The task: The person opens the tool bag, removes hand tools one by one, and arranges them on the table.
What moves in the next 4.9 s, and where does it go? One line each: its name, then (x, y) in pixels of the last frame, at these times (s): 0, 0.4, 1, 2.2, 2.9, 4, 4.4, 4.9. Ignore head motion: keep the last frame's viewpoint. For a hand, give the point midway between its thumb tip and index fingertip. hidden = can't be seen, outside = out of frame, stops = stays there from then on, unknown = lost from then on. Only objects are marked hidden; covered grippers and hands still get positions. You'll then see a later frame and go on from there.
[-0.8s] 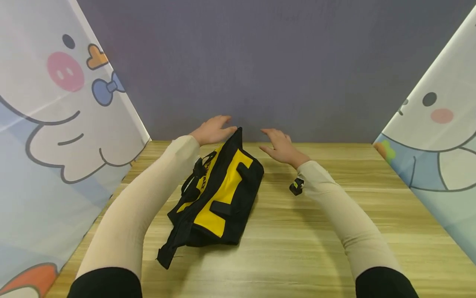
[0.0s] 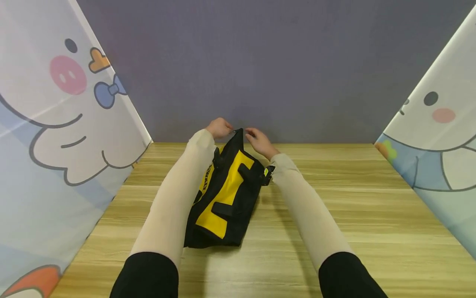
left hand: (231, 129) (236, 134) (234, 131) (232, 137) (231, 138) (229, 142) (227, 145) (218, 155)

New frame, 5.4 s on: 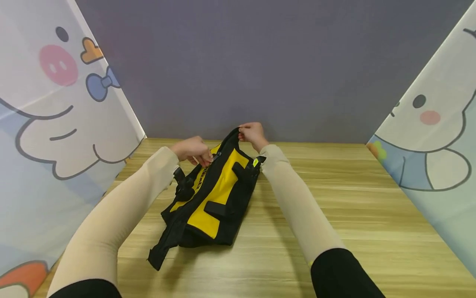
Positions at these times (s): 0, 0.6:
left hand: (209, 161) (193, 184)

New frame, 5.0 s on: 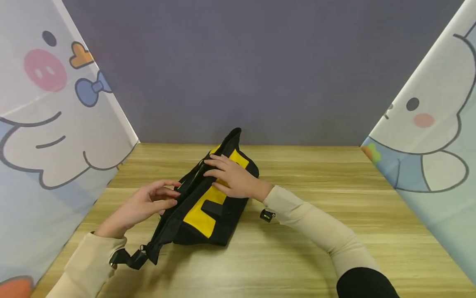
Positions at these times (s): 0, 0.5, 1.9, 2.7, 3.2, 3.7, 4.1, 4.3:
left hand: (173, 196) (165, 195) (156, 201) (155, 194) (157, 196) stops
right hand: (206, 181) (233, 195) (249, 215) (260, 192) (256, 199) (244, 184) (225, 164) (216, 153)

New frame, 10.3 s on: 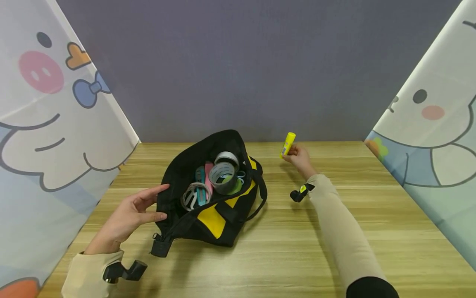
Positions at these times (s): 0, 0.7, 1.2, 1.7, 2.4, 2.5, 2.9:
yellow glue stick: (287, 146) (278, 155) stops
right hand: (286, 153) (278, 163) (277, 164) (281, 161) (286, 136) (284, 134) (268, 121)

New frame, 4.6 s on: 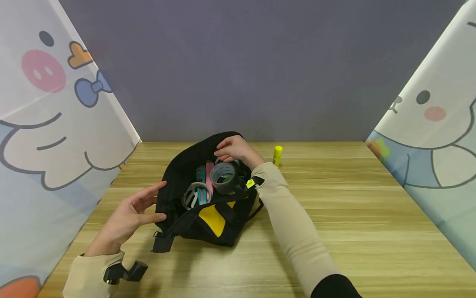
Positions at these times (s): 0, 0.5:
right hand: (213, 152) (222, 159)

